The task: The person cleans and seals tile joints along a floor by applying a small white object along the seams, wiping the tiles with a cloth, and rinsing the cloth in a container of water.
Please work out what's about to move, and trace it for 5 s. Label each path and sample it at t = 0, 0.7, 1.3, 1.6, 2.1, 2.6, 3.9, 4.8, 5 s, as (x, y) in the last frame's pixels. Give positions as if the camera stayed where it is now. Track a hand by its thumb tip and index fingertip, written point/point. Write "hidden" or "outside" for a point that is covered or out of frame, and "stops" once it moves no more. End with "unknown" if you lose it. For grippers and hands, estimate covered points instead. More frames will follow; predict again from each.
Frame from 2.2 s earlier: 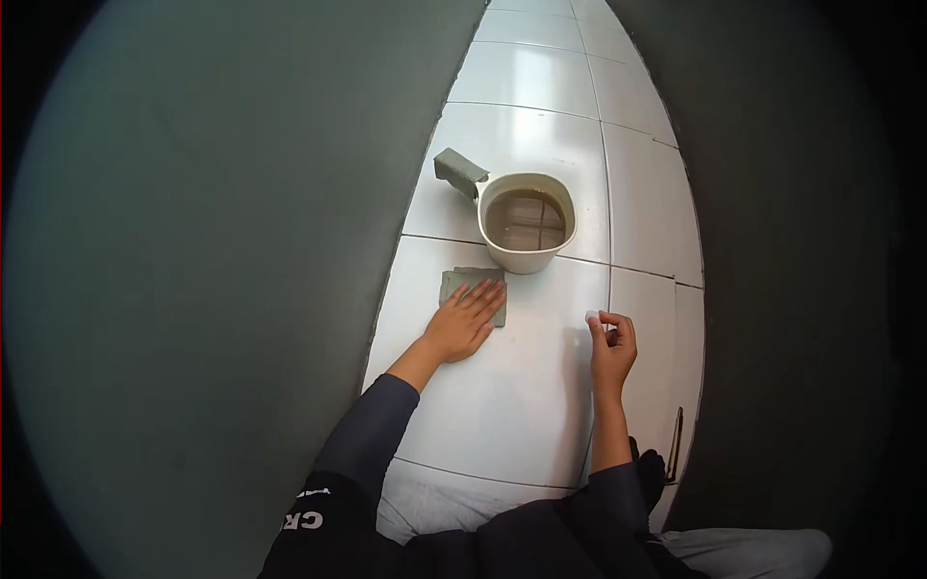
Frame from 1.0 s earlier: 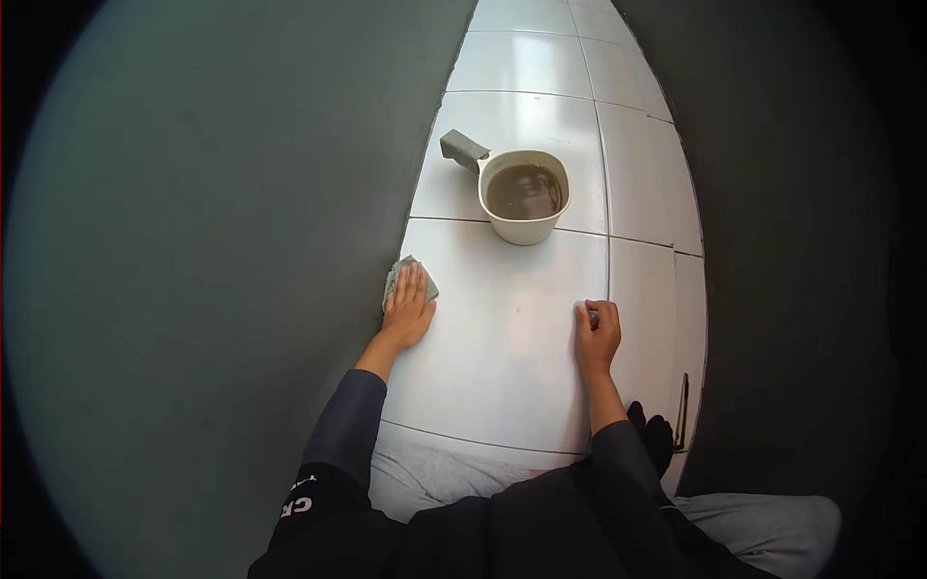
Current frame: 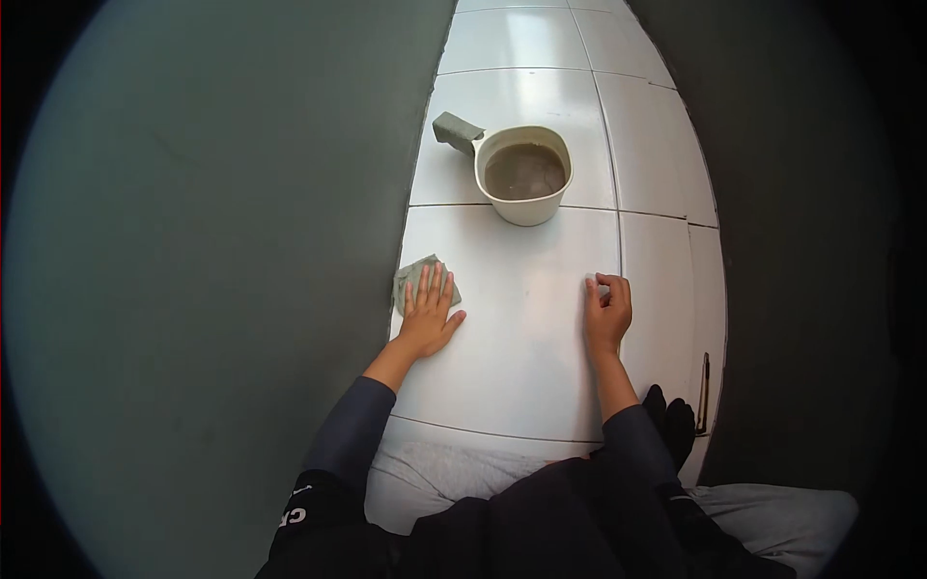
folded grey-green cloth: (426, 287) (488, 274) (513, 332) (473, 231) (525, 332) (508, 335) (545, 389) (461, 262) (464, 309)
small white chalk-like piece: (592, 279) (590, 279) (596, 281) (591, 281) (593, 280) (593, 281) (601, 273) (644, 271) (641, 271)
left hand: (461, 312)/(447, 274) (509, 319)/(521, 277) (532, 371)/(544, 331) (506, 247)/(494, 214) (552, 377)/(553, 329) (530, 374)/(540, 334) (580, 443)/(575, 388) (497, 277)/(480, 244) (502, 339)/(486, 298)
right hand: (591, 281)/(598, 280) (588, 282)/(595, 280) (595, 284)/(601, 281) (590, 283)/(597, 281) (592, 282)/(598, 280) (593, 283)/(599, 281) (598, 273)/(605, 273) (649, 270)/(650, 270) (646, 270)/(647, 270)

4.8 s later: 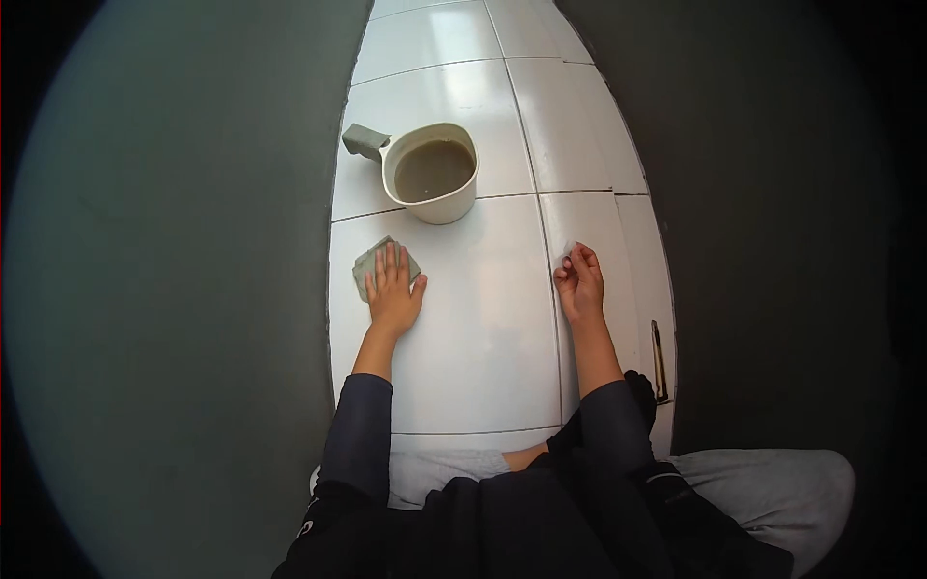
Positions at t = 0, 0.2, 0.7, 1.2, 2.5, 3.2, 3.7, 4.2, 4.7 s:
folded grey-green cloth: (385, 269) (394, 315) (495, 223) (592, 208) (414, 271) (346, 304) (380, 313) (567, 300) (602, 208)
small white chalk-like piece: (571, 249) (567, 250) (580, 252) (695, 182) (775, 224) (756, 201) (737, 266) (738, 275) (720, 273)
left hand: (423, 278)/(402, 248) (436, 339)/(414, 301) (538, 242)/(519, 205) (627, 238)/(622, 207) (452, 289)/(438, 253) (373, 338)/(358, 297) (406, 364)/(399, 311) (570, 350)/(593, 317) (625, 241)/(628, 212)
right hand: (575, 247)/(577, 247) (571, 248)/(574, 247) (590, 251)/(588, 248) (706, 190)/(699, 183) (785, 239)/(779, 229) (766, 213)/(761, 206) (746, 275)/(746, 267) (743, 285)/(743, 278) (727, 279)/(726, 270)

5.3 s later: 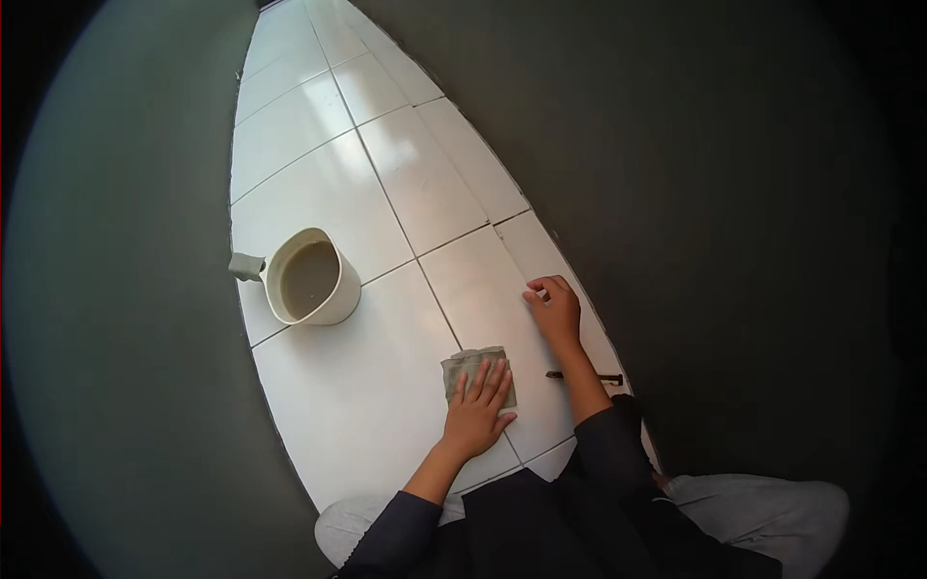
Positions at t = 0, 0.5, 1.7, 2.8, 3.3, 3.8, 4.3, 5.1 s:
folded grey-green cloth: (478, 378) (482, 357) hidden (482, 357) (483, 356) (482, 356) (482, 356) (459, 223)
small white chalk-like piece: (530, 292) (495, 228) (495, 229) (494, 228) (499, 235) (524, 279) (538, 303) (575, 285)
left hand: (514, 415)/(508, 372) (519, 394)/(515, 352) unknown
right hand: (527, 296)/(531, 288) (495, 234)/(502, 232) (495, 232)/(504, 233) (493, 230)/(501, 229) (500, 237)/(508, 239) (523, 281)/(531, 280) (539, 306)/(546, 303) (574, 287)/(580, 283)

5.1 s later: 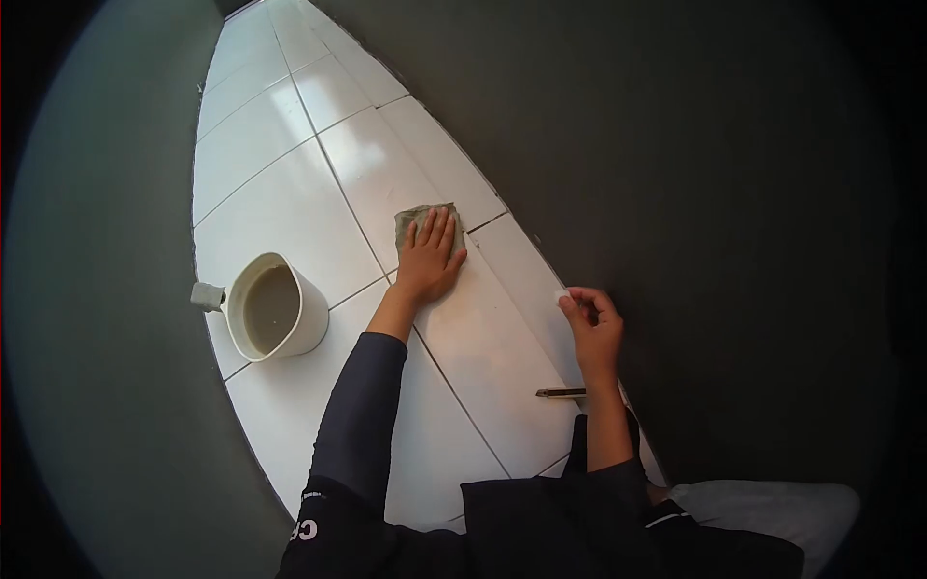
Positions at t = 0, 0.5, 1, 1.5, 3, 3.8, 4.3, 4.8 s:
folded grey-green cloth: (429, 233) (500, 307) (530, 391) (440, 427) (387, 428) (444, 237) (521, 360) (494, 438)
small white chalk-like piece: (562, 297) (570, 295) hidden hidden hidden (769, 226) (674, 384) (558, 397)
thin dark metal tool: (563, 392) (563, 392) (579, 427) (568, 415) hidden hidden hidden hidden
left hand: (460, 250)/(445, 215) (529, 341)/(530, 300) (559, 425)/(559, 383) (483, 450)/(461, 406) (433, 441)/(400, 403) (478, 249)/(468, 218) (554, 390)/(554, 348) (531, 465)/(526, 425)
right hand: (561, 299)/(567, 294) (570, 289)/(578, 287) (593, 402)/(590, 380) (582, 403)/(583, 390) unknown

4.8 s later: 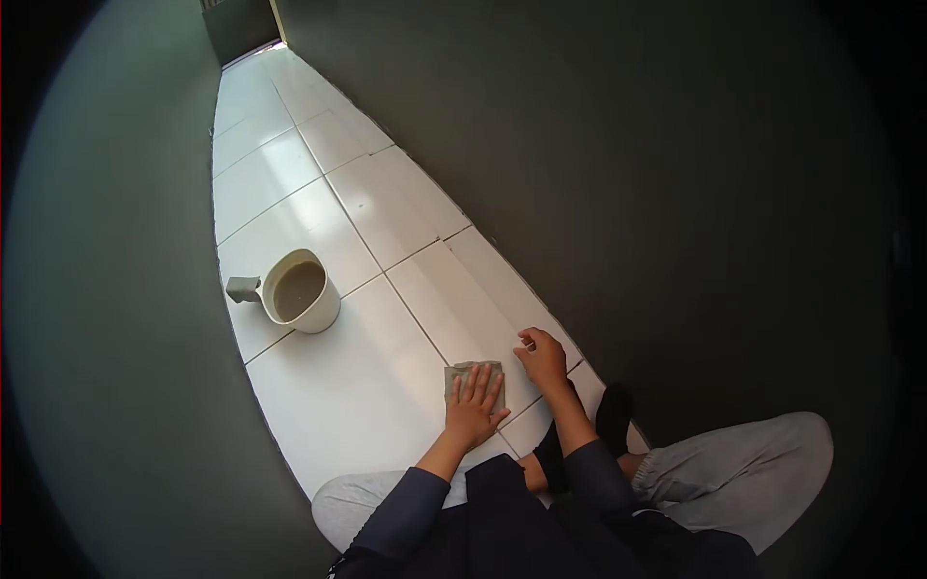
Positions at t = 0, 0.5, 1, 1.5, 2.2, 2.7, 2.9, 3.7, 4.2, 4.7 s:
folded grey-green cloth: (474, 388) (475, 378) (477, 368) (478, 358) stops
small white chalk-like piece: (519, 345) (486, 290) (481, 286) (481, 285) (488, 294) (480, 282) (509, 317) (480, 285) (485, 294) (517, 320)
right hand: (516, 351)/(520, 339) (484, 296)/(488, 291) (479, 292)/(484, 286) (481, 289)/(488, 285) (487, 297)/(492, 293) (480, 287)/(487, 282) (505, 320)/(511, 314) (480, 287)/(486, 283) (485, 297)/(491, 293) (517, 326)/(522, 318)

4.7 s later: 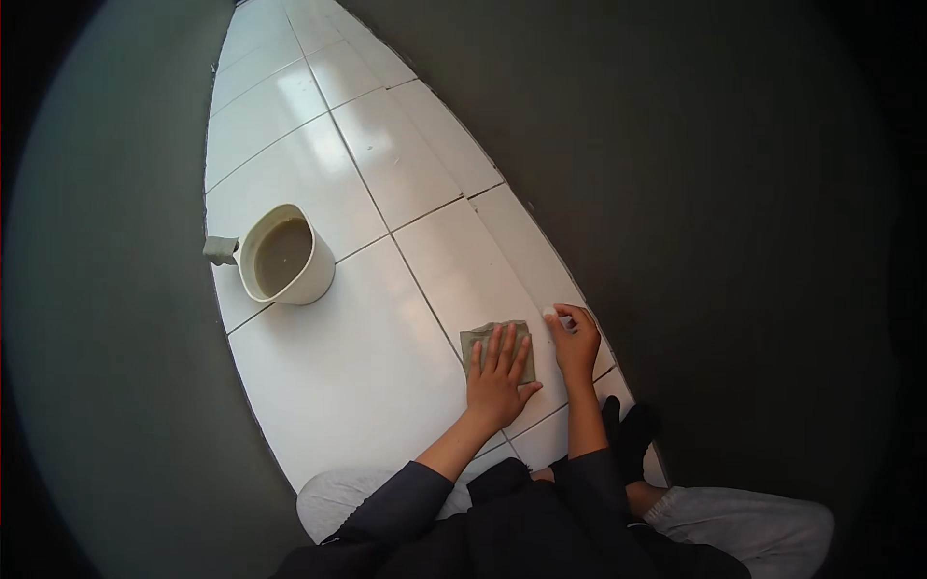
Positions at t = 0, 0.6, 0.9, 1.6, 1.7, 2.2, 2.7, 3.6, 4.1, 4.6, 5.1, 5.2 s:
folded grey-green cloth: (498, 353) (424, 224) (457, 226) (547, 353) (562, 382) (586, 378) (564, 311) (520, 247) (494, 200) (556, 301) (539, 287) (528, 265)
small white chalk-like piece: (550, 313) (587, 319) (591, 317) (624, 307) stops
left hand: (540, 384)/(526, 339) (451, 240)/(440, 206) (480, 249)/(477, 212) (565, 399)/(574, 348) (574, 428)/(587, 380) (595, 427)/(602, 395) (569, 339)/(585, 319) (537, 260)/(543, 232) (519, 211)/(499, 183) (595, 343)/(580, 312) (579, 319)/(556, 289) (570, 293)/(543, 266)
right hand: (549, 320)/(556, 311) (583, 328)/(592, 314) (589, 325)/(598, 312) (621, 317)/(632, 302) stops

